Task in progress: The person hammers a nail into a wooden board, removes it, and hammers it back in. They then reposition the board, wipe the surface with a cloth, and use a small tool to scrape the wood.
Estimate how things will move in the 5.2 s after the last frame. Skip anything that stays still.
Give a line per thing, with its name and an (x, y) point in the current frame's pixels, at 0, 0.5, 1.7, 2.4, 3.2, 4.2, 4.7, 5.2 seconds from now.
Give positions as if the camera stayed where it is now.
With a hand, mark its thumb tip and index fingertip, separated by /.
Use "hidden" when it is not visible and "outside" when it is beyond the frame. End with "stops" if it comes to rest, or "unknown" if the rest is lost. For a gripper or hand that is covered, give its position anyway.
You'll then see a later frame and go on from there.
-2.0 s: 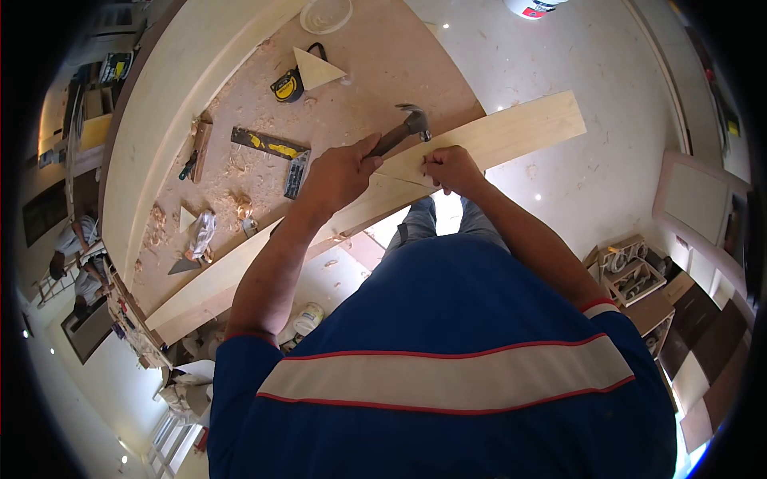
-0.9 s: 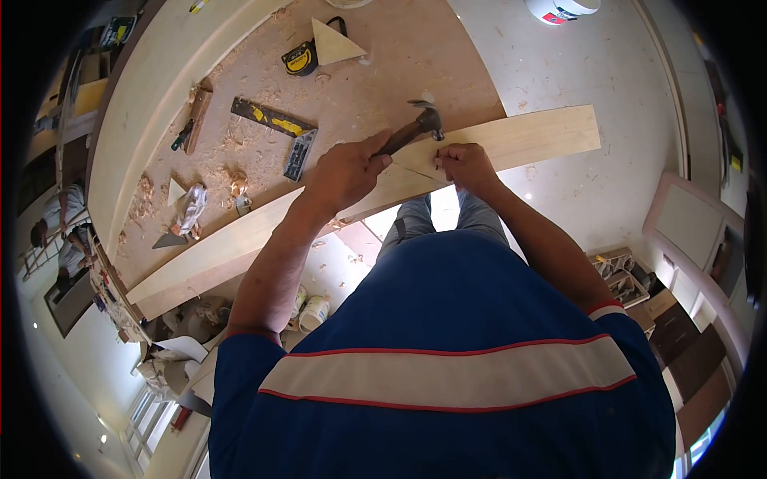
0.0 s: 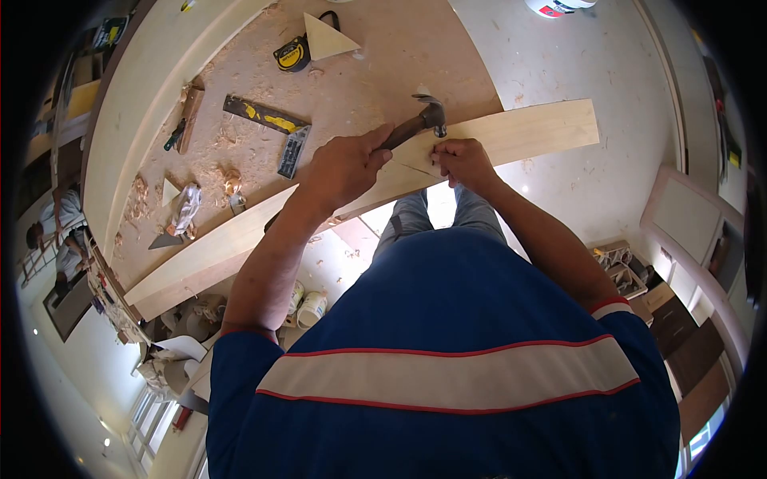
claw hammer with dark wooden handle: (393, 140) (392, 146) (399, 142) (383, 82) (363, 208) (359, 205) (383, 271) (438, 268)
left hand: (387, 155)/(387, 127) (385, 156)/(388, 131) (392, 157)/(393, 130) (382, 104)/(377, 78) (368, 226)/(355, 197) (364, 214)/(353, 199) (394, 268)/(393, 265) (423, 262)/(430, 255)
right hand: (435, 156)/(434, 161) (437, 158)/(438, 165) (435, 159)/(437, 166) (437, 161)/(438, 168) (456, 122)/(458, 122) (459, 121)/(457, 111) (464, 137)/(450, 121) (475, 177)/(449, 132)

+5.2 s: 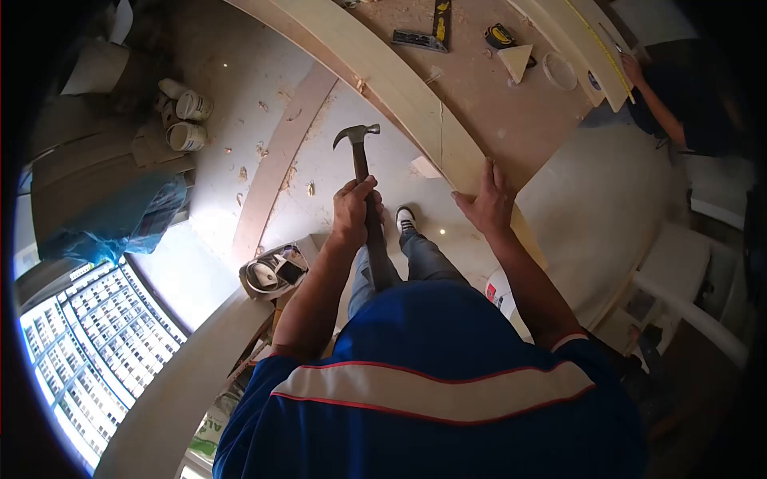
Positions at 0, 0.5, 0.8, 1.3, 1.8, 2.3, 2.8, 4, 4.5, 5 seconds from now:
claw hammer with dark wooden handle: (367, 198) (433, 229) (433, 231) (437, 229) (466, 229) (457, 232) (459, 230) hidden (302, 289) (271, 197)
left hand: (371, 178)/(375, 184) (417, 208)/(433, 216) (411, 211)/(429, 216) (422, 207)/(439, 214) (452, 202)/(465, 214) (446, 205)/(459, 218) (443, 202)/(458, 213) (331, 319)/(336, 325) (307, 291)/(308, 296) (278, 208)/(277, 206)
right hand: (457, 197)/(490, 160) (462, 202)/(491, 160) (463, 200)/(492, 160) (462, 200)/(490, 162) (462, 197)/(491, 162) (462, 200)/(491, 165) (462, 203)/(490, 167) (450, 208)/(459, 165) (434, 162)/(457, 125) (418, 156)/(474, 132)

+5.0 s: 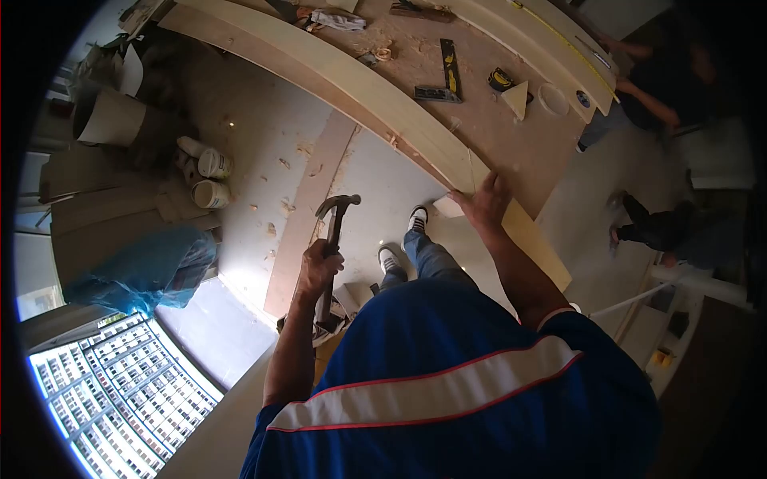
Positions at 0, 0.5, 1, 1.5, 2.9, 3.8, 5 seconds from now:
claw hammer with dark wooden handle: (331, 245) (415, 120) (465, 95) (467, 105) (475, 117) (451, 105) (445, 106)
long pale wooden board: (415, 127) (415, 127) (415, 127) (415, 127) (415, 127) (388, 97) (402, 113)
left hand: (340, 255)/(337, 253) (449, 123)/(452, 113) (493, 102)/(492, 103) (485, 113)/(485, 115) (493, 120)/(493, 124) (449, 108)/(462, 103) (381, 45)/(382, 37)
right hand: (453, 197)/(496, 170) (458, 185)/(498, 167) (457, 188)/(500, 171) (457, 186)/(496, 173) (466, 198)/(512, 189) (467, 195)/(513, 179) (435, 158)/(467, 146)

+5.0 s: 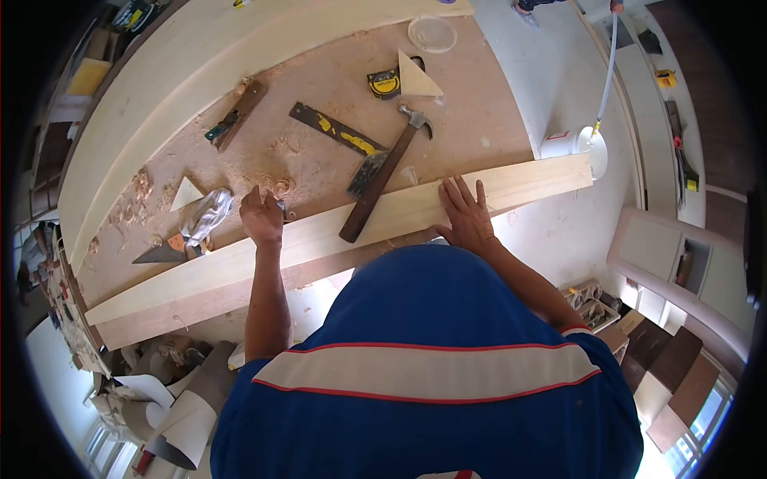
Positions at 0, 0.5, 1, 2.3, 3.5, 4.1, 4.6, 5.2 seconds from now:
claw hammer with dark wooden handle: (383, 175) (383, 175) (383, 175) (384, 169) (420, 284) (429, 269) (429, 268) (428, 261)
left hand: (268, 195)/(257, 187) (265, 200)/(253, 194) (256, 216)/(244, 210) (384, 187)/(381, 164) (434, 284)/(427, 282) (438, 273)/(417, 255) (438, 272)/(418, 256) (439, 263)/(418, 249)
right hand: (437, 229)/(444, 189) (461, 240)/(473, 202) (441, 238)/(445, 200) (478, 194)/(467, 180) (440, 192)/(434, 188) stops

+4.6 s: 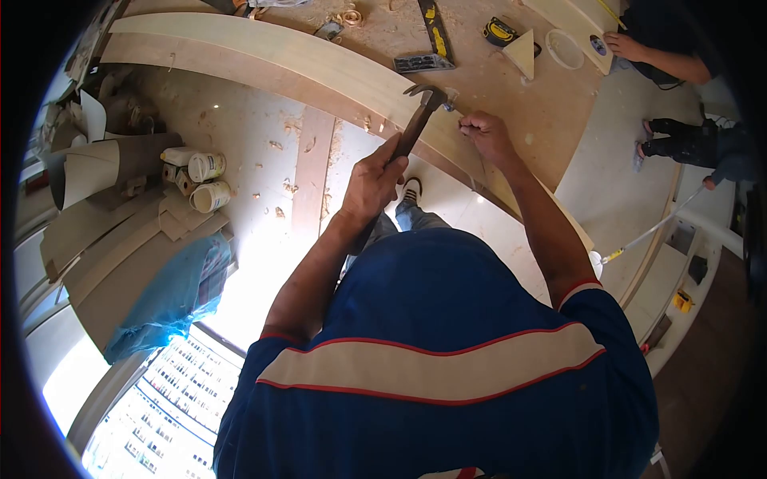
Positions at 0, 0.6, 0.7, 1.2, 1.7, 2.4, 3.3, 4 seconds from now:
claw hammer with dark wooden handle: (398, 156) (401, 155) (404, 163) (390, 139) (398, 137) (396, 133) (400, 140) (378, 121)
left hand: (403, 160)/(400, 138) (409, 161)/(404, 139) (413, 163)/(408, 140) (400, 142)/(392, 118) (409, 141)/(404, 115) (409, 132)/(408, 111) (407, 143)/(404, 119) (391, 112)/(382, 89)

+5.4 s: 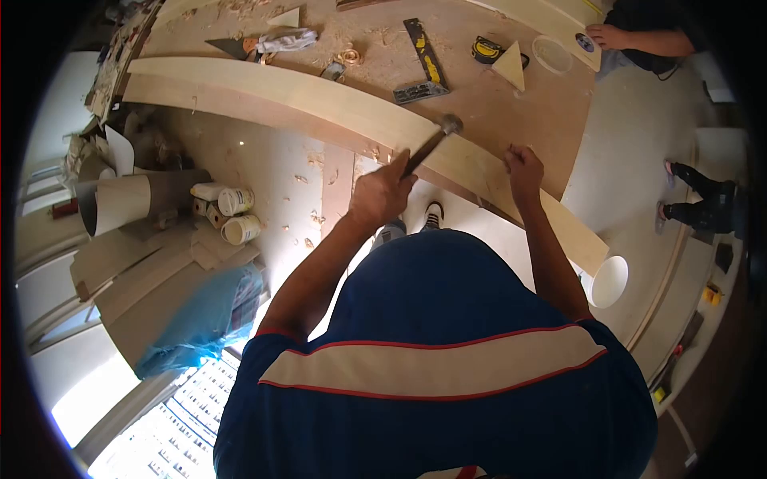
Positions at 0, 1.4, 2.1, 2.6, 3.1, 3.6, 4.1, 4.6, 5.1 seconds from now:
claw hammer with dark wooden handle: (405, 170) (359, 82) (346, 59) (352, 49) stops
long pale wooden board: (387, 125) (387, 125) (387, 125) (387, 125) (387, 125) (387, 125) (371, 122) (384, 133) (378, 151)
small metal nail: hidden hidden hidden hidden hidden hidden (460, 158) (485, 203) hidden
left hand: (415, 179)/(407, 149) (356, 84)/(352, 80) (342, 56)/(339, 47) (367, 68)/(369, 58) (368, 101)/(376, 91) (366, 98)/(369, 90) (330, 113)/(350, 85) (331, 114)/(351, 85) (320, 118)/(321, 111)
right hand: (506, 154)/(504, 152) (449, 184)/(450, 181) (475, 199)/(478, 202) (458, 178)/(465, 180) (459, 156)/(465, 159) (444, 160)/(449, 161) (459, 160)/(462, 159) (493, 204)/(494, 205) (487, 206)/(487, 209)

